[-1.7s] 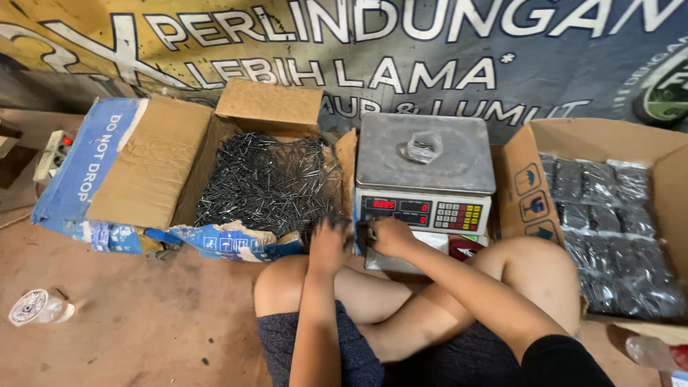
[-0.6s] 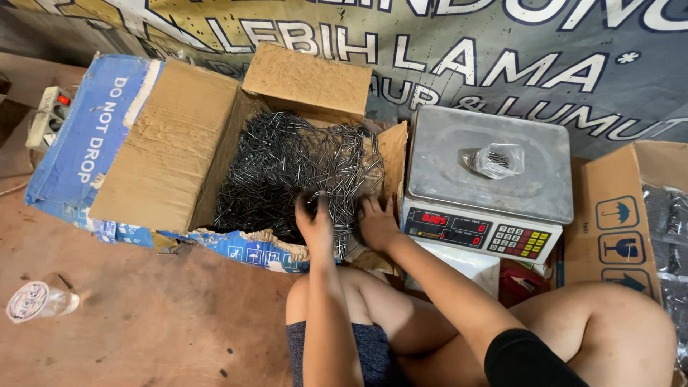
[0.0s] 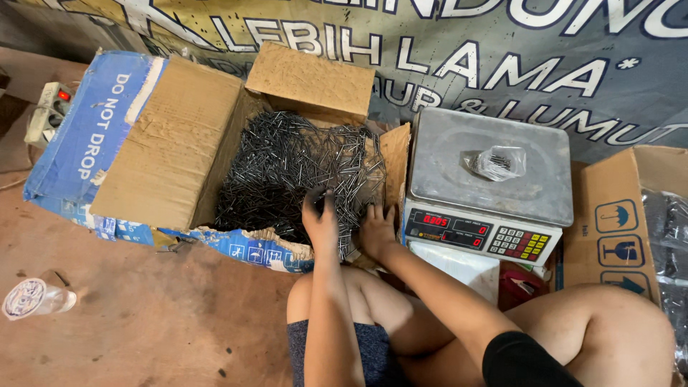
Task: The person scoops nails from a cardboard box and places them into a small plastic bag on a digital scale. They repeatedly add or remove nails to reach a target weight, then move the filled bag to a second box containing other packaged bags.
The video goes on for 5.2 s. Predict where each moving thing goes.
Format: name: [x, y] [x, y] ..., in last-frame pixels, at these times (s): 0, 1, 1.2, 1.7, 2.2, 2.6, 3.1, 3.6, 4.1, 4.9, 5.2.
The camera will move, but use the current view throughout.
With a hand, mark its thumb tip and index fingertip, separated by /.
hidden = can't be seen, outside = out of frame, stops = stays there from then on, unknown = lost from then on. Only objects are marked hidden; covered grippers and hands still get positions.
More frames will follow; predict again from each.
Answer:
left hand: [331, 191]/[325, 187] [365, 204]/[364, 199] [365, 208]/[362, 200] [353, 210]/[343, 196] [374, 205]/[371, 203] [354, 197]/[354, 195] [355, 198]/[361, 193] [336, 186]/[358, 182] [352, 194]/[361, 192] [335, 188]/[361, 182] [335, 185]/[358, 181]
right hand: [362, 236]/[367, 227] [355, 203]/[365, 206] [355, 200]/[360, 204] [357, 211]/[359, 215] [369, 228]/[371, 228] [368, 212]/[377, 212] [356, 212]/[355, 213] [356, 222]/[360, 215] [348, 232]/[353, 216] [345, 229]/[353, 218] [349, 200]/[349, 203]

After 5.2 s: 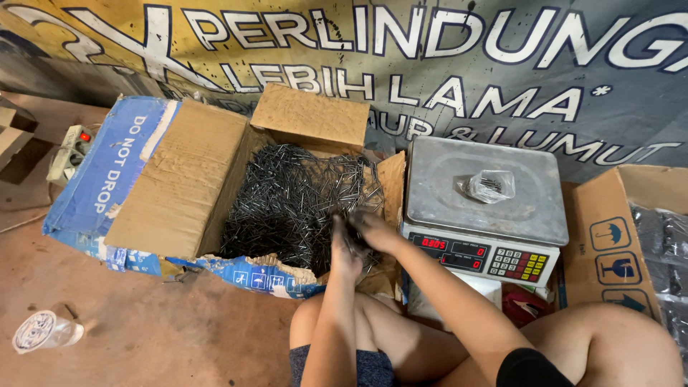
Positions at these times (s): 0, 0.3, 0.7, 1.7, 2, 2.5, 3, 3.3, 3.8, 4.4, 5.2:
handful of nails: [354, 233] [363, 232] [360, 239] [433, 227] [500, 171] [490, 179] [495, 180] [495, 179] hidden hidden hidden
left hand: [332, 213]/[355, 208] [349, 212]/[369, 223] [350, 218]/[360, 227] [417, 243]/[390, 228] [477, 226]/[478, 201] [480, 186]/[489, 189] [472, 184]/[480, 185] [475, 186]/[482, 189] [417, 274]/[413, 248] [395, 284]/[373, 255] [315, 209]/[303, 208]
right hand: [347, 227]/[347, 230] [363, 215]/[354, 216] [348, 232]/[352, 234] [402, 238]/[408, 243] [487, 173]/[491, 164] [489, 192]/[491, 173] [500, 192]/[496, 183] [510, 195]/[515, 189] [472, 292]/[468, 278] [429, 291]/[434, 283] [372, 260]/[340, 235]

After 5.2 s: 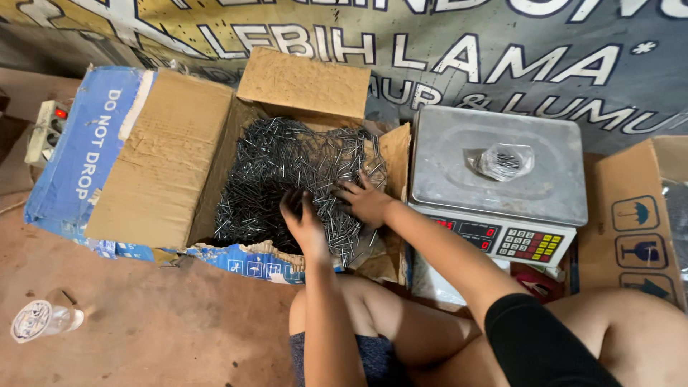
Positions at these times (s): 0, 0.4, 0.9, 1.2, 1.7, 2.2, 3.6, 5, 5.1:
handful of nails: hidden hidden hidden [345, 207] [360, 206] [364, 210] [372, 215] [505, 173] [527, 151]
left hand: [303, 189]/[289, 188] [302, 191]/[289, 188] [306, 191]/[296, 188] [319, 190]/[314, 187] [392, 230]/[351, 176] [384, 226]/[359, 188] [392, 242]/[367, 186] [443, 224]/[434, 185] [474, 214]/[483, 184]
right hand: [367, 241]/[333, 215] [355, 229]/[337, 221] [354, 229]/[350, 229] [355, 219]/[346, 211] [347, 194]/[350, 200] [351, 205]/[351, 204] [367, 238]/[351, 221] [489, 192]/[498, 173] [512, 152]/[523, 142]

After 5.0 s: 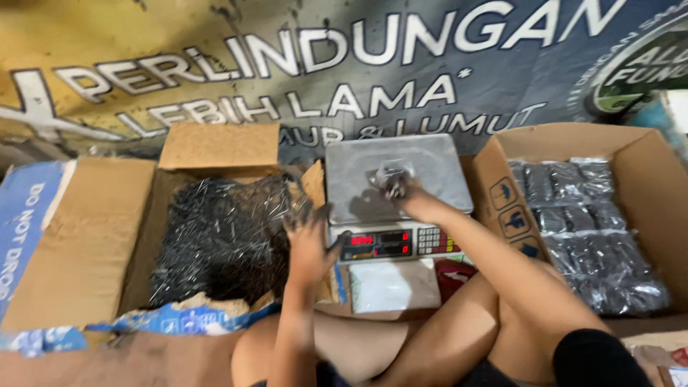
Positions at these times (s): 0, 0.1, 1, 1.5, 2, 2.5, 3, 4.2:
handful of nails: [393, 188] [405, 167] [395, 170] [397, 169] hidden hidden hidden hidden
left hand: [349, 241]/[333, 211] [373, 227]/[372, 201] [376, 180]/[384, 179] [377, 182]/[382, 180] [375, 223]/[376, 205] [378, 324]/[374, 302] [371, 318]/[365, 295] [214, 243]/[211, 243]
right hand: [384, 206]/[391, 190] [391, 171]/[402, 161] [396, 185]/[392, 177] [406, 177]/[401, 174] [420, 196]/[414, 185] [398, 309]/[396, 304] [382, 299]/[381, 290] [255, 296]/[257, 250]

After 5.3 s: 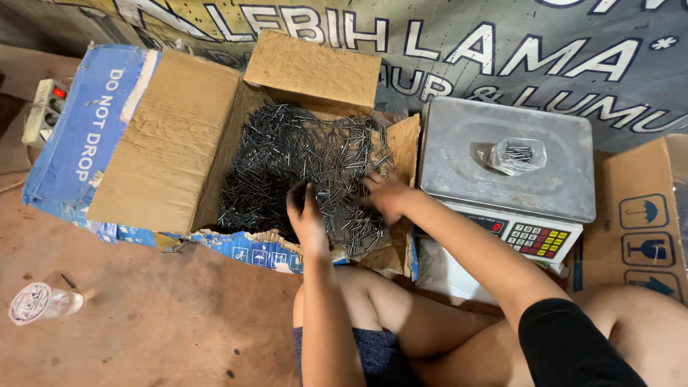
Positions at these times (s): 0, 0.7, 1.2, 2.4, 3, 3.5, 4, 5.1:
left hand: [309, 184]/[304, 181] [315, 181]/[310, 178] [325, 182]/[320, 177] [387, 230]/[358, 176] [385, 230]/[370, 177] [393, 236]/[380, 187] [390, 231]/[371, 180] [395, 239]/[381, 191]
right hand: [389, 234]/[359, 211] [389, 234]/[347, 222] [362, 227]/[345, 226] [362, 208]/[353, 202] [359, 205]/[358, 200] [365, 211]/[360, 208] [368, 212]/[363, 211] [362, 206]/[358, 209]

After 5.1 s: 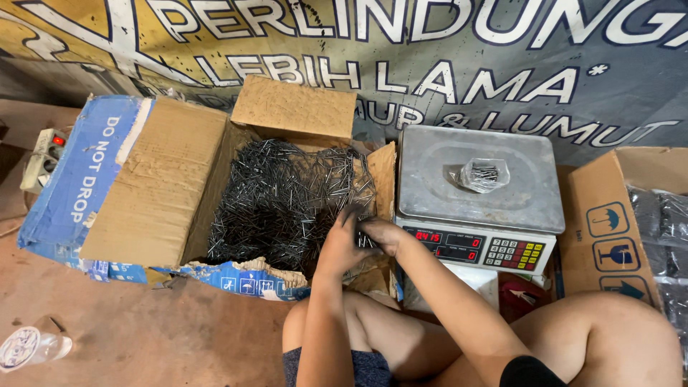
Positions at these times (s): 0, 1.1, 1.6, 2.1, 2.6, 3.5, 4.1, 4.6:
handful of nails: [365, 235] [369, 239] [367, 240] [367, 237] [365, 237] [365, 253] [482, 180] [478, 169]
left hand: [381, 260]/[365, 214] [381, 262]/[366, 216] [380, 255]/[370, 220] [382, 254]/[372, 219] [383, 256]/[369, 218] [385, 272]/[379, 233] [446, 255]/[443, 212] [472, 177]/[481, 180]
right hand: [349, 230]/[346, 233] [353, 235]/[352, 234] [359, 257]/[349, 246] [355, 234]/[353, 236] [357, 240]/[352, 238] [351, 263]/[346, 252] [470, 191]/[472, 178] [484, 181]/[483, 162]

